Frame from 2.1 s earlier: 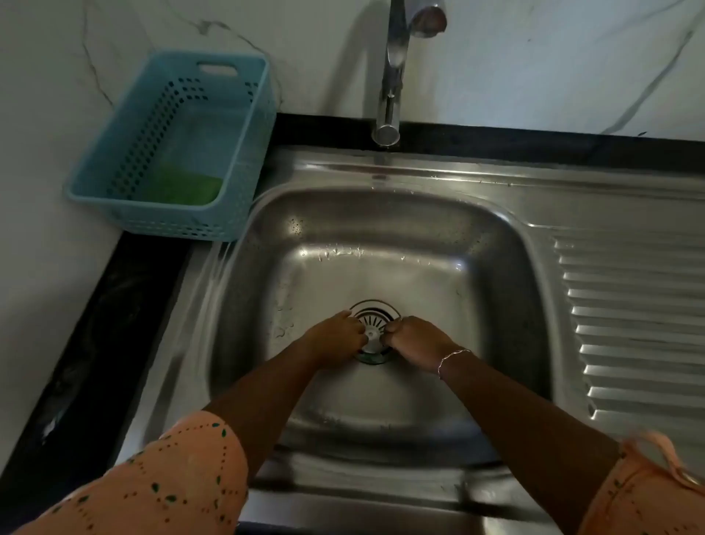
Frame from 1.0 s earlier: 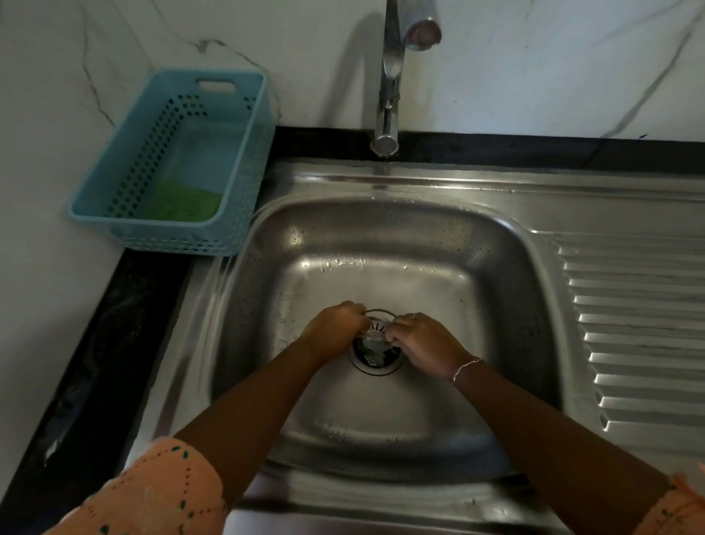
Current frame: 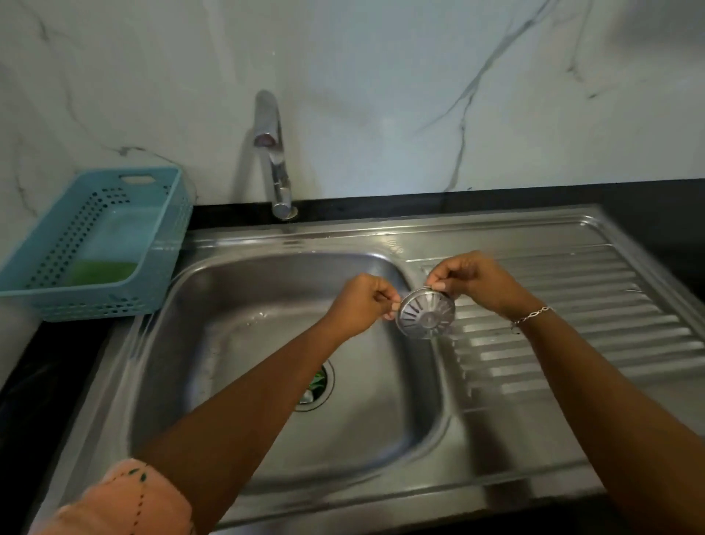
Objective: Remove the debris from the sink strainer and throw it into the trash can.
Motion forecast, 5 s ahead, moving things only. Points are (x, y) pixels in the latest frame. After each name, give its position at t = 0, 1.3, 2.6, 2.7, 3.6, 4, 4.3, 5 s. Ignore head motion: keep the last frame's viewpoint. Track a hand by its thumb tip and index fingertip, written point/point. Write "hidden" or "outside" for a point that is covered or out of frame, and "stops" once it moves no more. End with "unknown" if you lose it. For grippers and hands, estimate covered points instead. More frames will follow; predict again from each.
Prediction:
round steel sink strainer: (425, 313) (500, 330) stops
large green and clear wrapper: (298, 382) (298, 382) (298, 382) (298, 382) (285, 394) (284, 399) (284, 403) (274, 401)
small green wrapper scrap: hidden hidden hidden hidden (309, 387) (309, 387) (309, 387) (318, 376)
left hand: (392, 306)/(396, 304) (453, 309)/(456, 308) (278, 380)/(285, 361) (283, 380)/(295, 361) (265, 398)/(265, 393) (275, 394)/(281, 372) (281, 385)/(303, 359) (277, 376)/(288, 364)
right hand: (438, 287)/(431, 287) (499, 288)/(491, 287) (322, 365)/(311, 345) (321, 371)/(310, 358) (318, 376)/(318, 370) (319, 376)/(314, 366) (317, 372)/(310, 362) (325, 365)/(324, 364)

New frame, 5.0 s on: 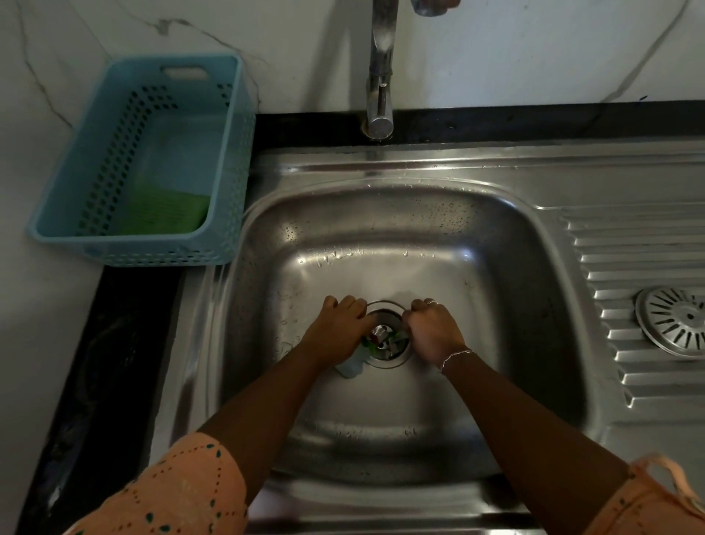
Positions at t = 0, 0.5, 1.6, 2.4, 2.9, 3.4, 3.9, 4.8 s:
large green and clear wrapper: (355, 359) (363, 341) outside outside outside outside hidden hidden
small green wrapper scrap: (401, 334) (406, 319) outside outside outside outside outside hidden
left hand: (357, 332)/(368, 319) (352, 316)/(357, 318) outside outside outside outside outside outside
right hand: (409, 322)/(405, 319) (418, 305)/(410, 306) (239, 496)/(237, 504) outside outside outside outside outside

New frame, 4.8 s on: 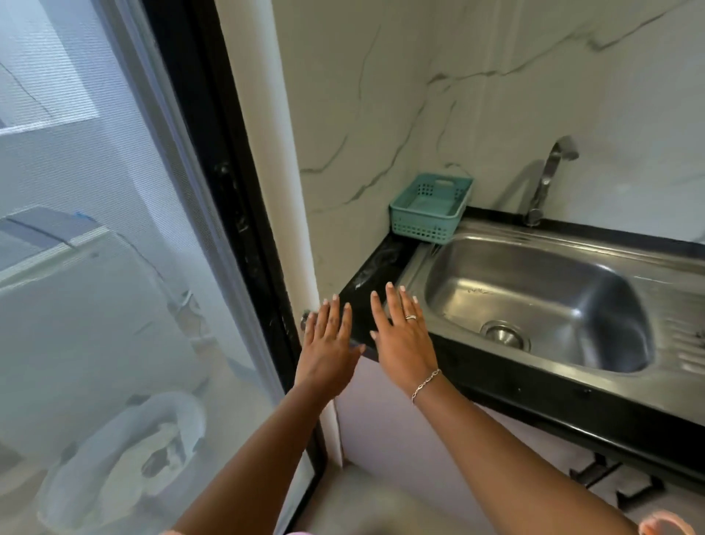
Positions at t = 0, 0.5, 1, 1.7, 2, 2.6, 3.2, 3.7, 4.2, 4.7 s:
silver and red wrapper scrap: hidden hidden hidden (499, 344) (499, 344) (499, 344) (498, 342) (499, 329) (502, 316) (524, 283)
white multicolored wrapper scrap: hidden hidden hidden (508, 342) (508, 342) (506, 344) (504, 346) (514, 335) (528, 322) (556, 277)
left hand: (367, 337)/(350, 296) (486, 303)/(471, 270) (516, 309)/(504, 280) (499, 305)/(501, 301) (492, 317)/(498, 317) (493, 331)/(492, 334) (491, 328)/(490, 331) (494, 322)/(492, 325) (494, 314)/(492, 318) (509, 284)/(513, 285)
right hand: (375, 325)/(379, 285) (509, 298)/(509, 269) (556, 310)/(555, 292) (530, 315)/(525, 313) (516, 326)/(514, 328) (507, 338)/(499, 335) (506, 340)/(504, 341) (520, 329)/(518, 333) (533, 319)/(527, 320) (561, 281)/(556, 282)

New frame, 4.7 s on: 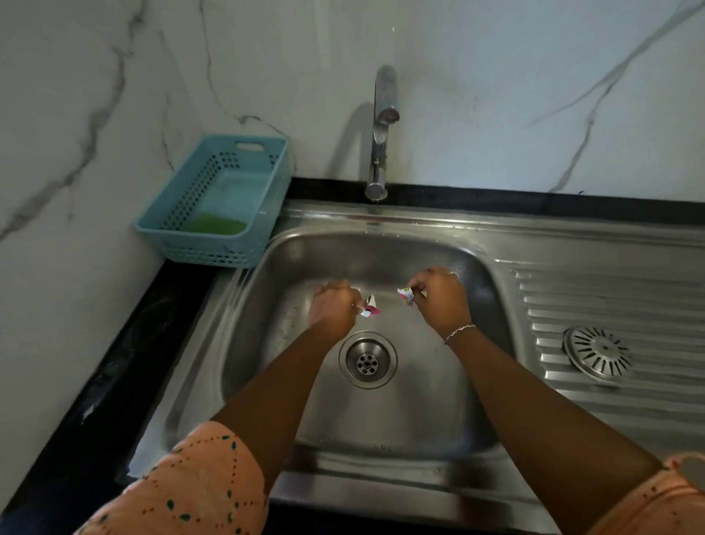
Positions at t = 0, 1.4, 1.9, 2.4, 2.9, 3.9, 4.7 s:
silver and red wrapper scrap: (370, 307) outside outside outside outside outside hidden
white multicolored wrapper scrap: (407, 293) outside outside outside outside outside hidden
left hand: (354, 306)/(360, 303) outside outside outside outside outside outside
right hand: (415, 291)/(410, 291) outside outside outside outside outside outside

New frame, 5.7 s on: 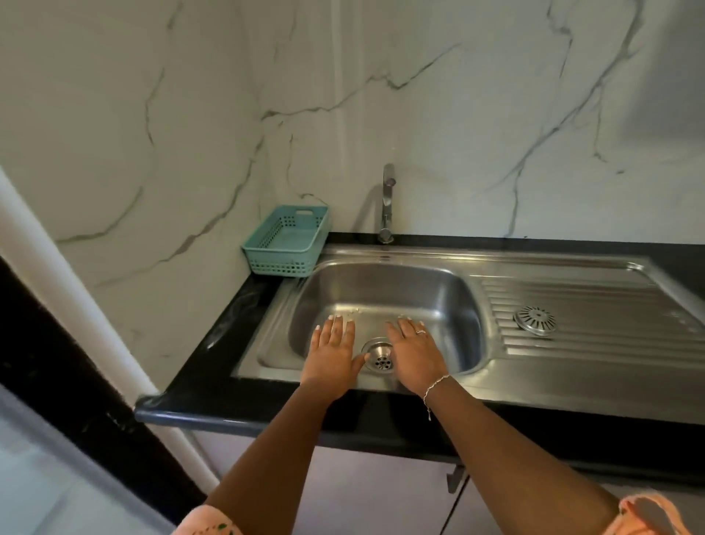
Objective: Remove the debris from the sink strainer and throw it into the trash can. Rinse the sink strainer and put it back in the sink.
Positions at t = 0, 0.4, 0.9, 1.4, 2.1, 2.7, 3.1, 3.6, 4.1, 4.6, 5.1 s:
round steel sink strainer: (535, 320) (535, 320) (535, 320) (535, 320) (530, 320) (519, 308) (437, 285) (371, 286) (365, 302) (374, 301) (384, 291)
left hand: (366, 349)/(350, 313) (379, 324)/(366, 296) (405, 305)/(397, 280) (478, 310)/(476, 284) (511, 280)/(508, 299) (493, 281)/(497, 298) (419, 279)/(427, 278) (358, 281)/(365, 281) (355, 296)/(361, 293) (365, 292)/(371, 293) (378, 281)/(383, 284)
right hand: (390, 344)/(388, 314) (392, 326)/(391, 302) (419, 301)/(420, 285) (496, 299)/(494, 286) (562, 323)/(555, 319) (537, 302)/(539, 290) (448, 274)/(451, 262) (390, 235)/(389, 233) (381, 220)/(383, 220) (379, 245)/(374, 247) (389, 270)/(386, 269)

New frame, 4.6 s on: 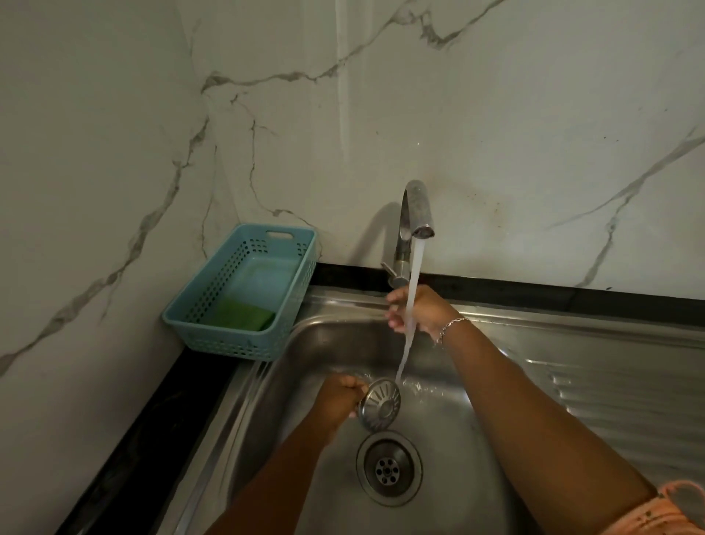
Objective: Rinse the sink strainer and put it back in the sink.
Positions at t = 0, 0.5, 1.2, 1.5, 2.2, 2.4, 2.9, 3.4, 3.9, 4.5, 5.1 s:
round steel sink strainer: (380, 405) (397, 387) (396, 374) (381, 376) (407, 362) (414, 375) (383, 380) (405, 372) (398, 366) (390, 383) (411, 365)
left hand: (366, 387)/(376, 391) (388, 365)/(394, 369) (375, 375)/(382, 374) (365, 372)/(371, 370) (405, 413)/(419, 393) (402, 382)/(414, 371) (365, 376)/(372, 368) (387, 368)/(395, 362) (392, 398)/(412, 390) (384, 369)/(391, 372) (405, 351)/(407, 352)
right hand: (392, 311)/(383, 312) (406, 352)/(403, 357) (399, 348)/(393, 350) (398, 357)/(393, 359) (423, 372)/(415, 360) (415, 369)/(410, 375) (397, 358)/(386, 363) (408, 369)/(410, 361) (414, 367)/(402, 348) (407, 354)/(399, 361) (428, 334)/(425, 331)

